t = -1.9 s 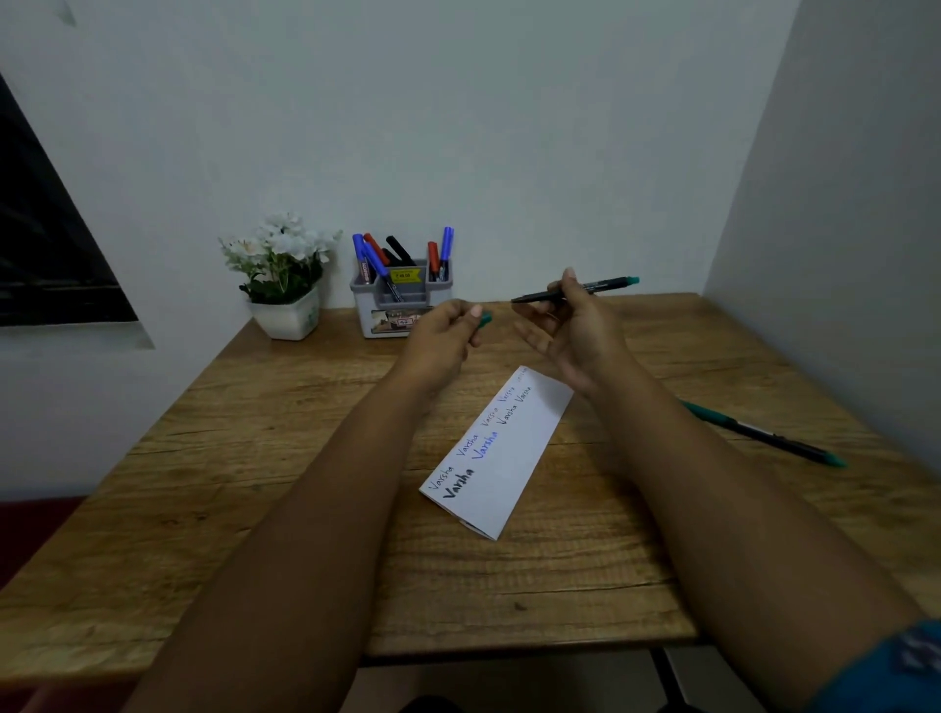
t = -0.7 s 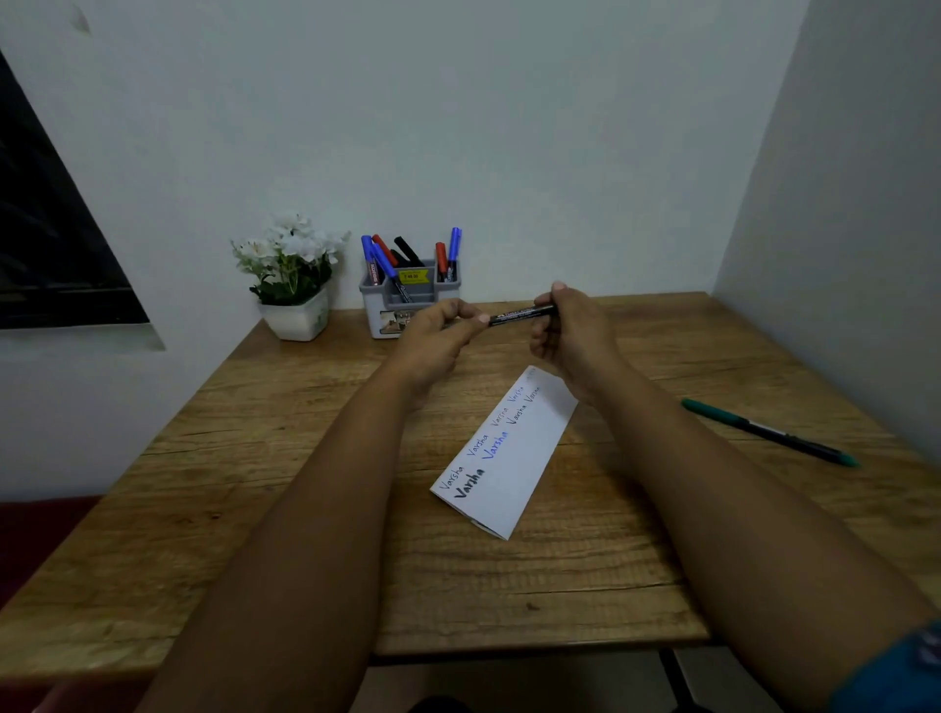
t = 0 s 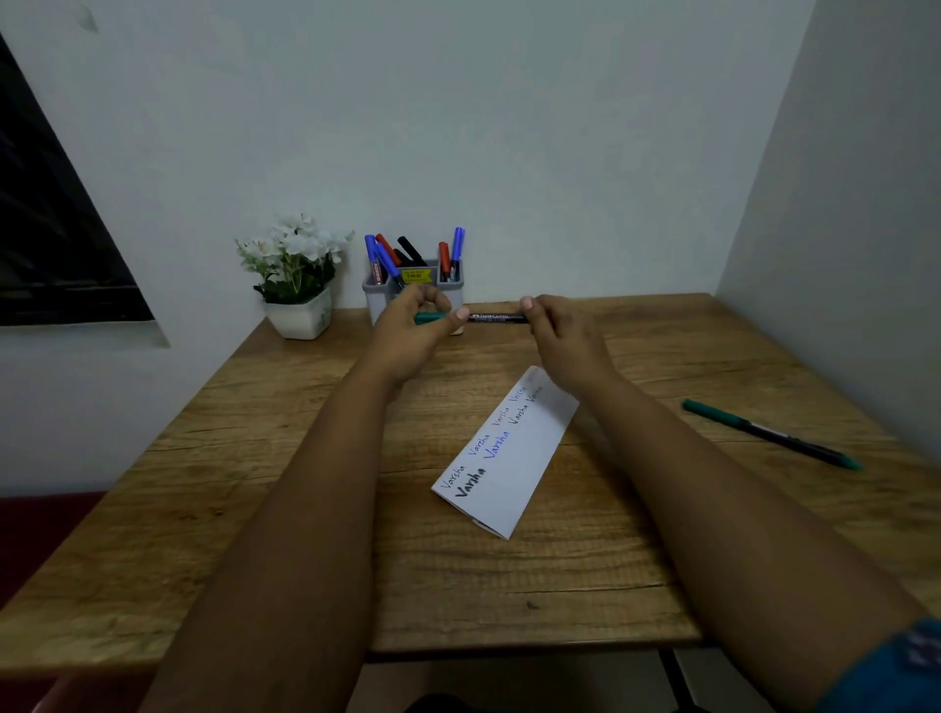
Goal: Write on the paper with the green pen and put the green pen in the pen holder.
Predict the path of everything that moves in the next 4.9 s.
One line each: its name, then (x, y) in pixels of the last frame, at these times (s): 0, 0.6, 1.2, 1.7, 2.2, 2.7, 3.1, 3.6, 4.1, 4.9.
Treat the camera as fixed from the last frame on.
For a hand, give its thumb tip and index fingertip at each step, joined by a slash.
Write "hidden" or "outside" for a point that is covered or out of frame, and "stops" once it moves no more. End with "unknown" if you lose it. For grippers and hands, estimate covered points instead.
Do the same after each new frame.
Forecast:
green marker pen: (490, 318) (438, 312) (432, 279) (416, 249) (397, 288) stops
green marker pen: (772, 435) (772, 435) (772, 435) (772, 435) (772, 435) (772, 435) (693, 403) (577, 383) (623, 343) (590, 343)
green pen cap: (431, 318) (401, 281) (438, 239) (412, 226) (388, 281) stops
green pen cap: (713, 413) (713, 413) (713, 413) hidden hidden hidden (647, 391) (548, 374) (457, 355) hidden
left hand: (468, 310)/(451, 311) (417, 298)/(405, 276) (397, 288)/(379, 255) (396, 301)/(391, 288) (411, 300)/(402, 286) (546, 355)/(559, 335) (553, 366)/(564, 344) (540, 353)/(540, 375) (467, 334)/(468, 332) (543, 410)/(532, 374)
right hand: (526, 298)/(526, 331) (459, 341)/(459, 320) (429, 291)/(446, 196) (422, 257)/(411, 201) (431, 253)/(409, 204) (580, 367)/(580, 365) (652, 391)/(640, 381) (547, 378)/(545, 371) (604, 300)/(582, 310) (555, 378)/(546, 376)

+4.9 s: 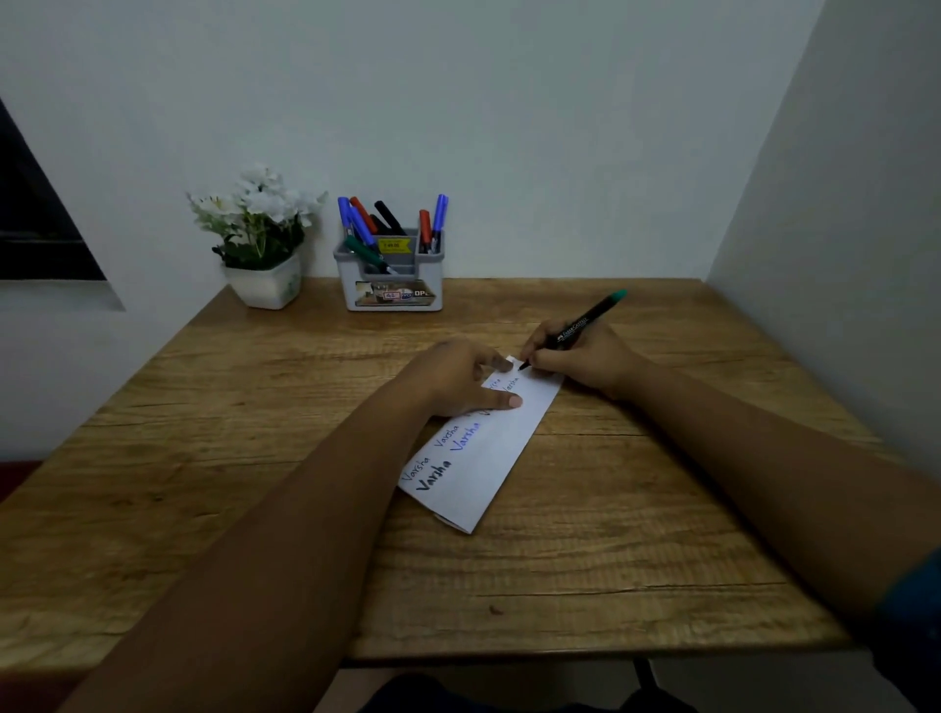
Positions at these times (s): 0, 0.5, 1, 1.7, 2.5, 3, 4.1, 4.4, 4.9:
green marker pen: (575, 326) (572, 327) (574, 324) (577, 325) (580, 322) (593, 313) (576, 317) stops
right hand: (535, 362)/(526, 360) (528, 361)/(524, 363) (530, 358)/(526, 359) (534, 357)/(532, 357) (538, 348)/(537, 355) (542, 337)/(544, 346) (534, 350)/(529, 358) stops

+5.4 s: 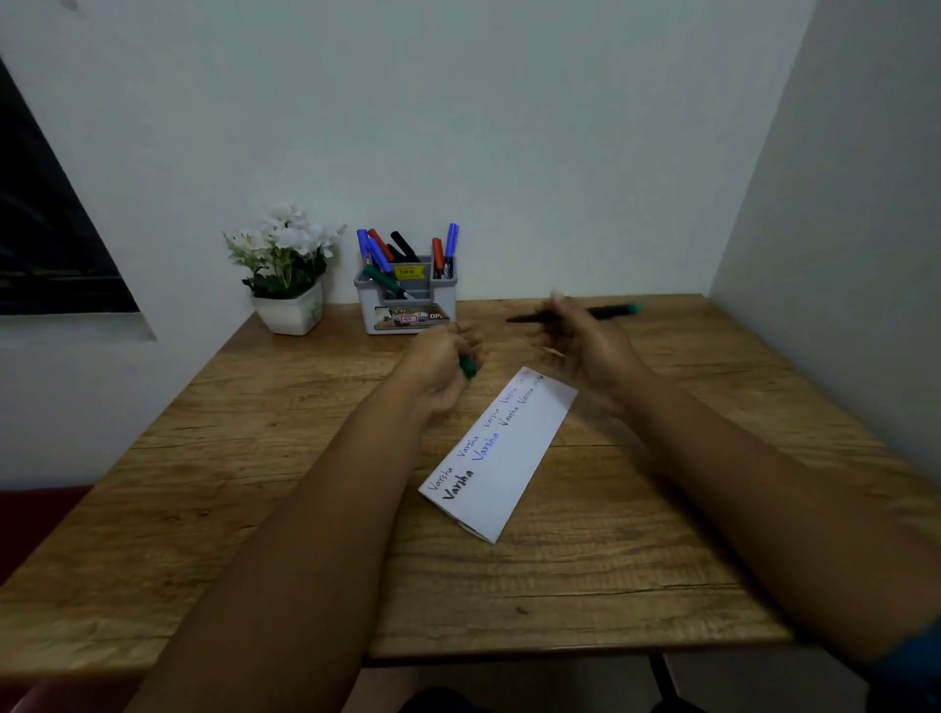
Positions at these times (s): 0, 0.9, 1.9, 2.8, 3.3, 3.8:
green marker pen: (575, 315) (513, 358) (504, 341) (410, 306) (391, 200) (361, 267)
green pen cap: (468, 366) (451, 348) (457, 326) (414, 266) (410, 173) (361, 247)
left hand: (473, 355)/(479, 328) (452, 334)/(451, 325) (470, 327)/(473, 309) (390, 297)/(394, 277) (351, 305)/(334, 296) (365, 307)/(348, 298)
right hand: (551, 298)/(535, 316) (513, 352)/(501, 353) (489, 343)/(486, 327) (401, 319)/(417, 236) (401, 201)/(418, 154) (381, 231)/(373, 204)

